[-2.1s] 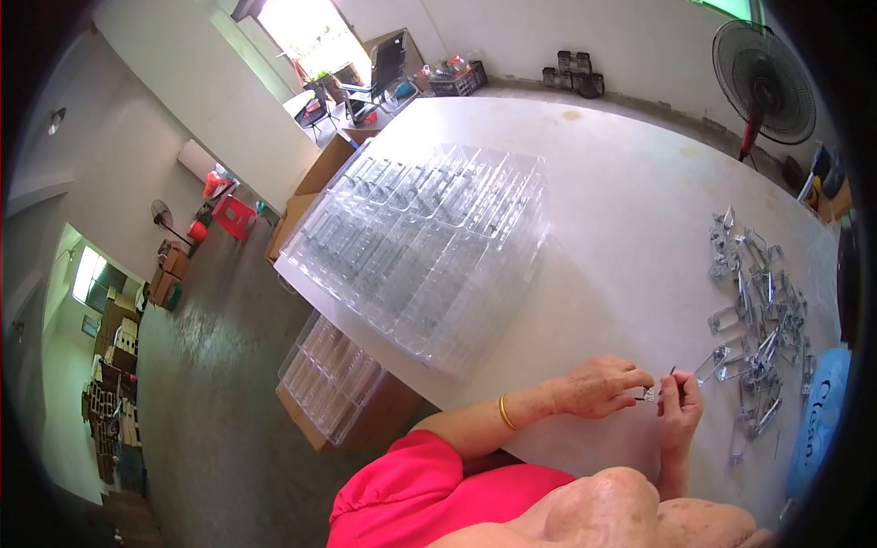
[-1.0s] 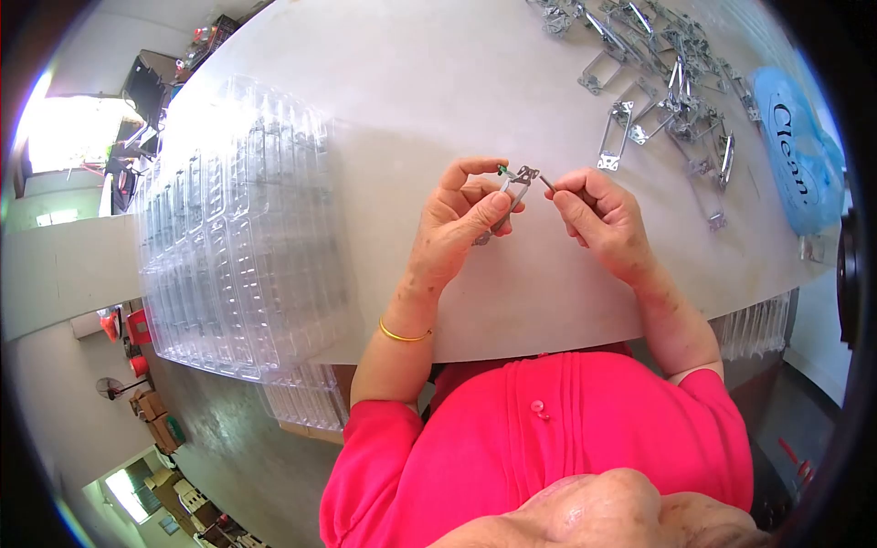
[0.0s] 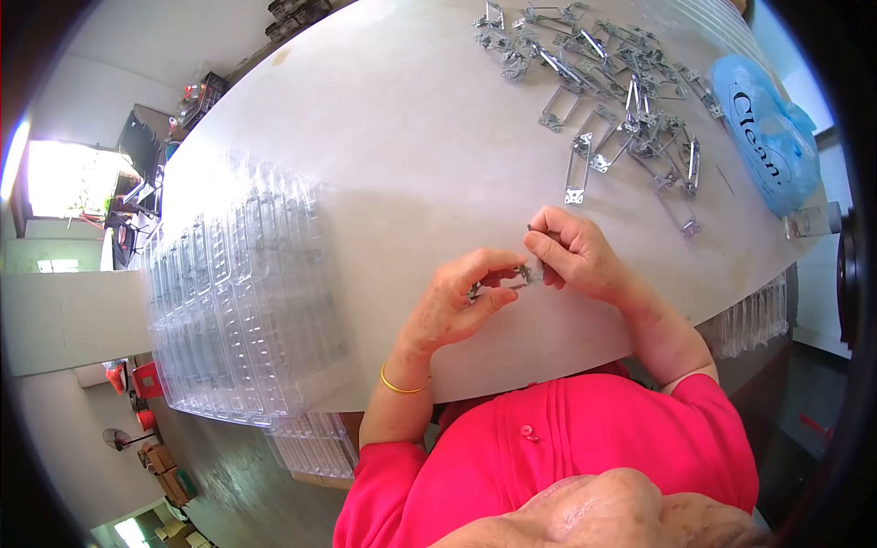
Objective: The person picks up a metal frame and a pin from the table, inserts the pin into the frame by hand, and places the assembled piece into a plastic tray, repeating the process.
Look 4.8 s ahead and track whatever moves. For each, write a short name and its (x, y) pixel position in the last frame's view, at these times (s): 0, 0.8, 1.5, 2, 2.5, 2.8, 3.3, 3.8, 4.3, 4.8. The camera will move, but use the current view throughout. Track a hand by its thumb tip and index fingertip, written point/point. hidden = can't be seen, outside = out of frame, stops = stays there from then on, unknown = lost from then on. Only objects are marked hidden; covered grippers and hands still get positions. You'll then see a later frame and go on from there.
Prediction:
metal frame with green mark: (504, 281) (500, 248) (507, 258) (498, 255) (487, 256) (487, 255) (496, 243) (508, 269) (487, 237) (494, 238)
thin dark metal pin tool: (532, 230) (517, 238) (523, 259) (518, 258) (517, 260) (516, 249) (534, 238) (531, 227) (528, 217) (521, 222)
left hand: (513, 291)/(521, 258) (499, 266)/(492, 229) (504, 279)/(497, 238) (494, 279)/(489, 239) (486, 274)/(462, 228) (484, 271)/(464, 224) (465, 256)/(479, 223) (495, 259)/(499, 261) (460, 233)/(482, 225) (478, 244)/(491, 235)
right hand: (532, 236)/(534, 247) (525, 243)/(526, 246) (530, 262)/(511, 221) (532, 265)/(530, 269) (519, 269)/(523, 266) (520, 263)/(531, 259) (535, 245)/(549, 237) (531, 267)/(540, 259) (540, 230)/(527, 212) (535, 238)/(523, 210)

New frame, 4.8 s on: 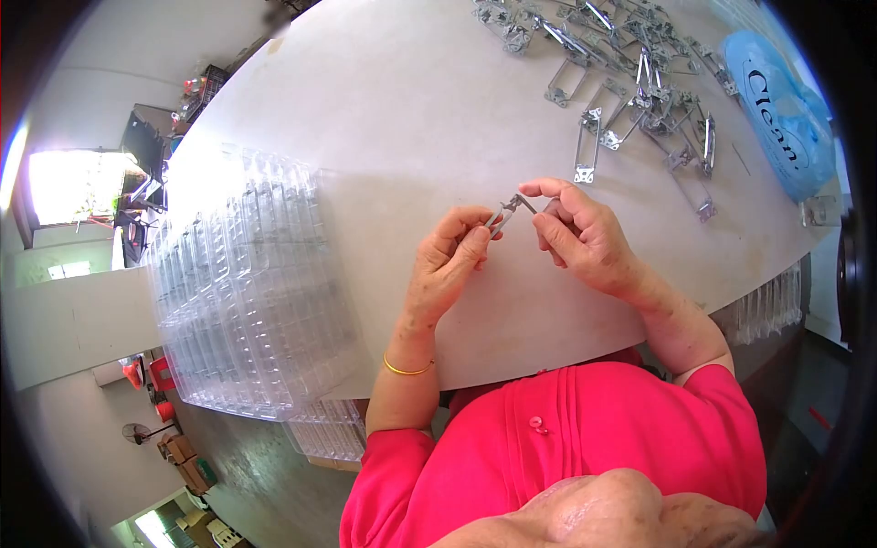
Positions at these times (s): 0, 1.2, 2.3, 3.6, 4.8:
metal frame with green mark: (499, 222) (509, 243) (504, 249) (503, 223) (504, 236)
thin dark metal pin tool: (526, 204) (564, 207) (535, 222) (531, 211) (534, 206)
left hand: (481, 228)/(495, 219) (507, 255)/(518, 244) (504, 268)/(508, 262) (486, 237)/(496, 235) (510, 251)/(498, 239)
right hand: (542, 222)/(528, 192) (560, 189)/(564, 199) (549, 205)/(528, 217) (549, 218)/(557, 213) (540, 220)/(537, 211)

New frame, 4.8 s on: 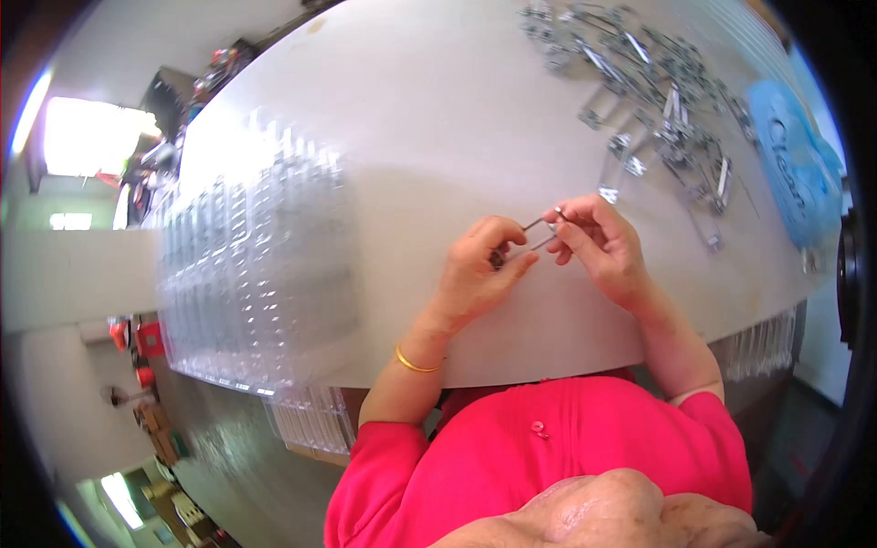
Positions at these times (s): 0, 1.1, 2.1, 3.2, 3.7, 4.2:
metal frame with green mark: (528, 241) (528, 241) (517, 237) (232, 352) (237, 344) hidden
thin dark metal pin tool: (560, 216) (549, 221) (567, 198) stops
left hand: (530, 257)/(520, 243) (507, 247)/(497, 247) (503, 261)/(493, 259) (221, 339)/(222, 338) (231, 334)/(228, 333) (238, 340)/(233, 334)
right hand: (564, 230)/(563, 221) (553, 225)/(560, 225) (566, 205)/(572, 210) stops

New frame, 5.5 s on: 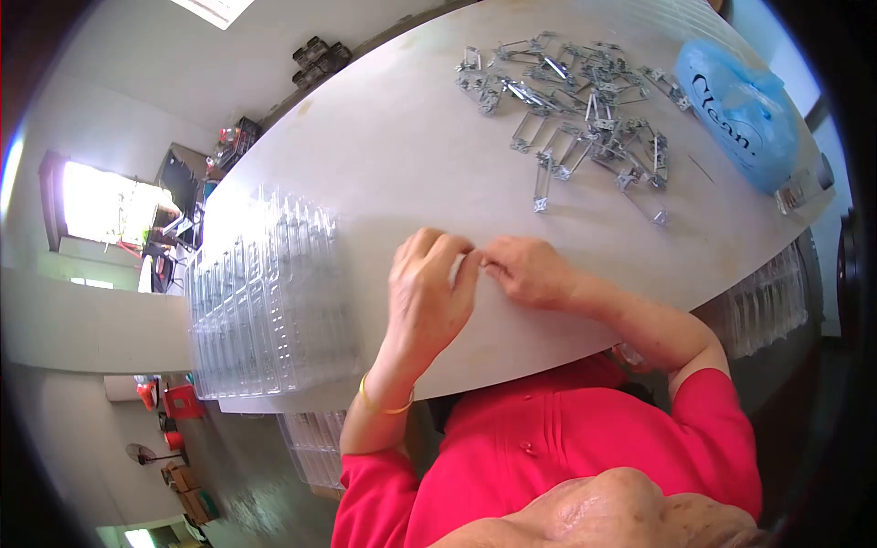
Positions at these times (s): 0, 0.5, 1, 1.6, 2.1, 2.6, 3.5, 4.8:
thin dark metal pin tool: hidden (488, 293) (490, 286) (486, 206) (486, 218) (489, 225) (489, 232) (491, 223)
rectangular metal frame: (543, 181) (544, 168) (475, 224) (465, 250) (464, 251) (471, 252) (476, 256) (463, 255)
left hand: (474, 255)/(467, 251) (553, 192)/(532, 189) (465, 234)/(470, 236) (445, 257)/(461, 232) (444, 254)/(462, 229) (450, 260)/(466, 231) (466, 280)/(472, 237) (452, 268)/(465, 225)
right hand: (493, 267)/(492, 263) (502, 295)/(505, 290) (504, 297)/(499, 290) (492, 212)/(488, 202) (493, 222)/(488, 208) (493, 227)/(487, 212) (493, 233)/(490, 230) (503, 220)/(506, 215)

